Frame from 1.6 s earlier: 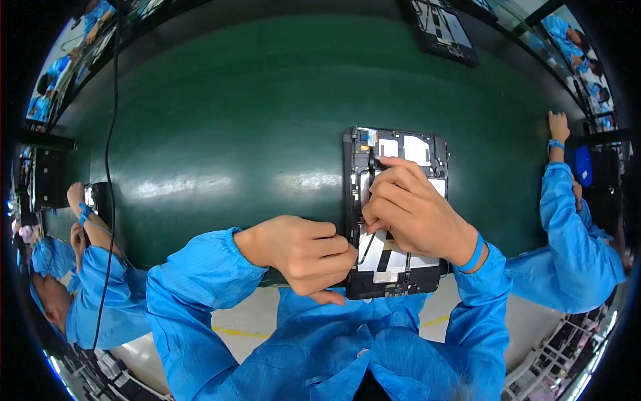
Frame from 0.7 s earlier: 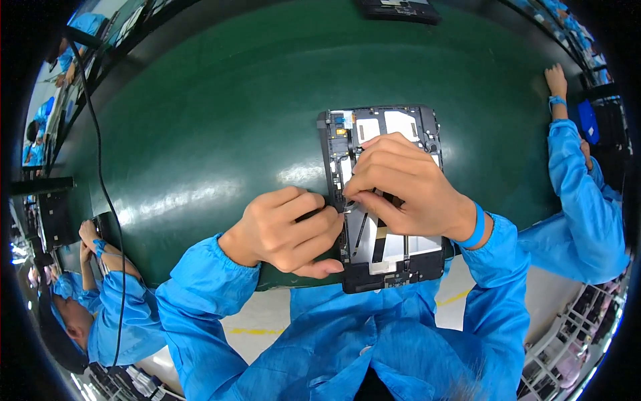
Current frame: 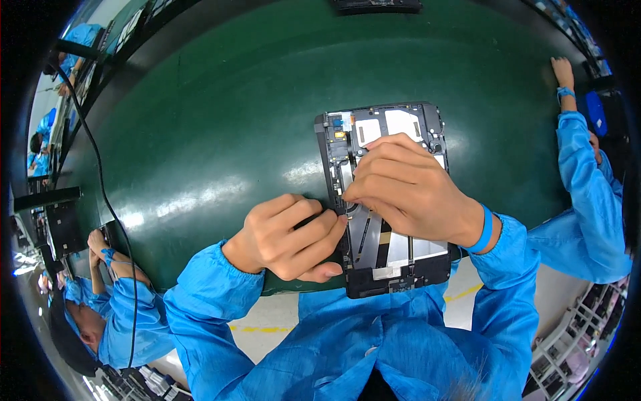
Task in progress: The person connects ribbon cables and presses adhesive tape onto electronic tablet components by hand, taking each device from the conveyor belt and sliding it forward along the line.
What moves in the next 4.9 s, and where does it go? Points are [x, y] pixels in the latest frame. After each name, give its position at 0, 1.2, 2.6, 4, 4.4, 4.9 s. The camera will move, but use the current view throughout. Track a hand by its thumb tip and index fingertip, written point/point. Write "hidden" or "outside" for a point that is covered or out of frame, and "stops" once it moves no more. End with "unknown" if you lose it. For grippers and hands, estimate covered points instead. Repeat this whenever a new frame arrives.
left hand: [344, 259]/[337, 221] [345, 234]/[333, 207] [341, 233]/[331, 197] [334, 214]/[330, 153] [332, 213]/[330, 155] [344, 247]/[349, 200]
right hand: [364, 202]/[356, 196] [356, 185]/[351, 177] [354, 172]/[353, 166] [344, 138]/[350, 126] [343, 138]/[350, 126] [382, 85]/[379, 53]

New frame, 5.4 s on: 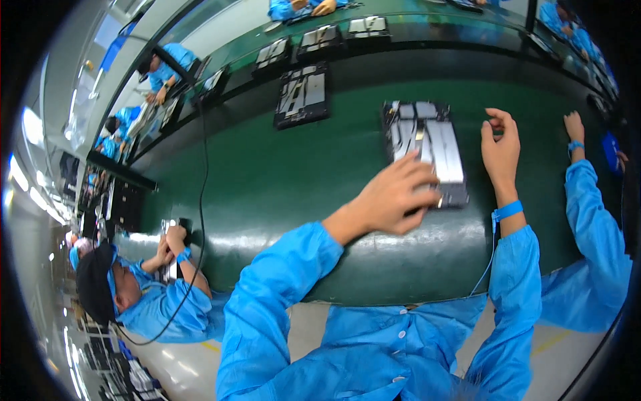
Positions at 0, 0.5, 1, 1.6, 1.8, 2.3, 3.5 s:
opened black tablet with ribbon cables: [425, 152] [406, 73] stops
opened black tablet with ribbon cables: [302, 95] [302, 95] [301, 82] [305, 135] [335, 198] [445, 267] [452, 242]
left hand: [420, 210]/[438, 199] [359, 111]/[350, 89] [277, 112]/[262, 104] [282, 166]/[285, 161] [300, 240]/[306, 236] [382, 339]/[401, 331] [397, 237]/[424, 187]
right hand: [484, 125]/[485, 112] [473, 135]/[470, 125] [464, 134]/[461, 130] [462, 137]/[460, 135] [449, 144]/[447, 141] [418, 160]/[410, 170] [431, 186]/[440, 186]

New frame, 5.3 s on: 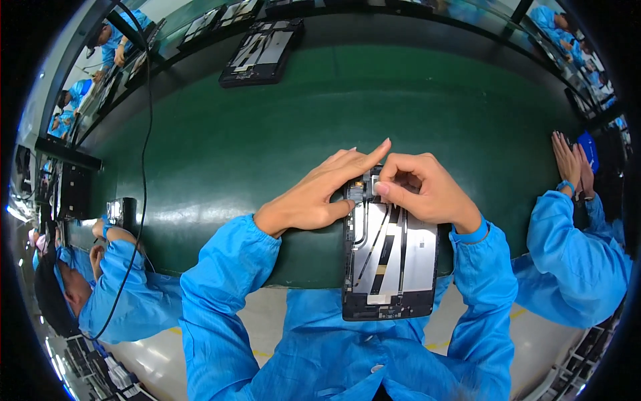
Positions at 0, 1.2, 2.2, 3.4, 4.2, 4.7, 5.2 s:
left hand: [346, 210]/[385, 145] [345, 206]/[383, 140] [332, 222]/[357, 210] [344, 225]/[366, 215] [360, 255]/[381, 245] [380, 240]/[402, 207] [366, 224]/[392, 176]
right hand: [377, 193]/[388, 195] [380, 175]/[387, 183] [377, 209]/[387, 210] [384, 180]/[390, 181] [423, 192]/[436, 191] [428, 199]/[447, 200] [427, 199]/[447, 201]

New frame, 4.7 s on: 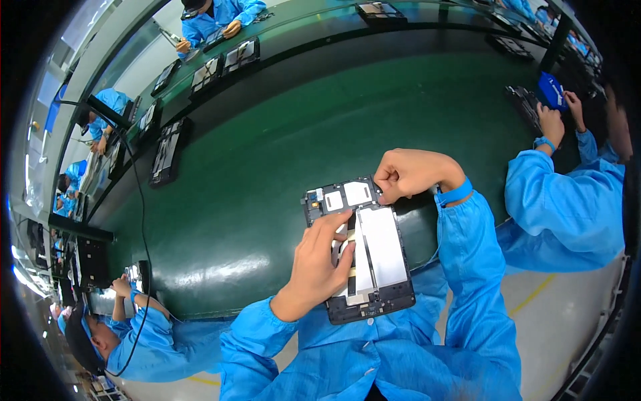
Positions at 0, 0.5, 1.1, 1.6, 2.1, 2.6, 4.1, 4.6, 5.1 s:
left hand: [347, 249]/[352, 215] [332, 238]/[336, 192] [331, 248]/[346, 216] [323, 243]/[337, 232] [339, 243]/[350, 227] [343, 241]/[359, 229] [327, 251]/[350, 240] [339, 266]/[373, 244] [363, 261]/[383, 234]

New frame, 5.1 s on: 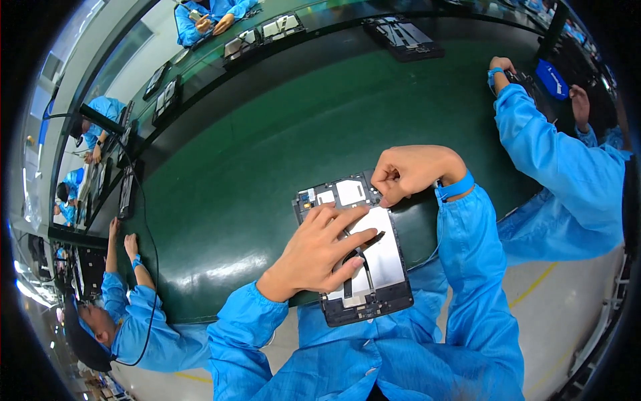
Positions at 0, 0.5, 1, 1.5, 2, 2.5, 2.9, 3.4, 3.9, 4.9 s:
left hand: [355, 262]/[374, 234] [363, 265]/[377, 233] [369, 270]/[379, 231] [368, 274]/[381, 234] [371, 267]/[378, 233] [371, 261]/[377, 230] stops
right hand: [386, 206]/[403, 197] [388, 209]/[403, 200] [384, 206]/[399, 197] [357, 195]/[363, 188] [352, 196]/[354, 189] [364, 196]/[342, 173] [376, 208]/[338, 176] [388, 208]/[344, 185] [381, 207]/[346, 187] [372, 202]/[343, 175]

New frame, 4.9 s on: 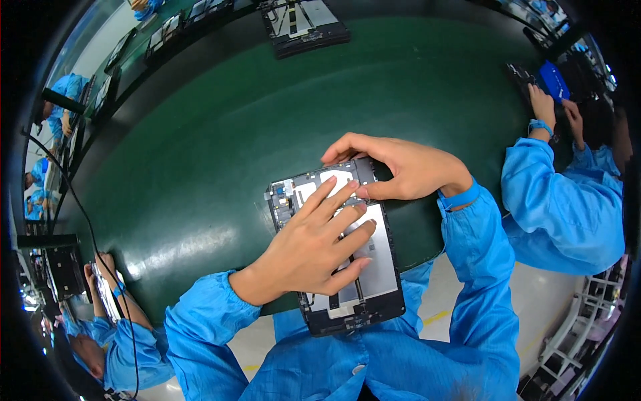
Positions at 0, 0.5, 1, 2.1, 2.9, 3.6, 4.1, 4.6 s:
left hand: [360, 261]/[371, 229] [358, 259]/[372, 227] [356, 258]/[370, 227] [278, 215]/[263, 179] [279, 229]/[286, 225] [271, 238]/[285, 224] [269, 240]/[285, 225] [265, 240]/[281, 229]
right hand: [360, 196]/[326, 161] [371, 203]/[322, 167] [373, 203]/[324, 174] [370, 196]/[327, 171] [346, 187]/[342, 173] [378, 207]/[381, 197] [376, 183]/[380, 184] [377, 197]/[380, 195]

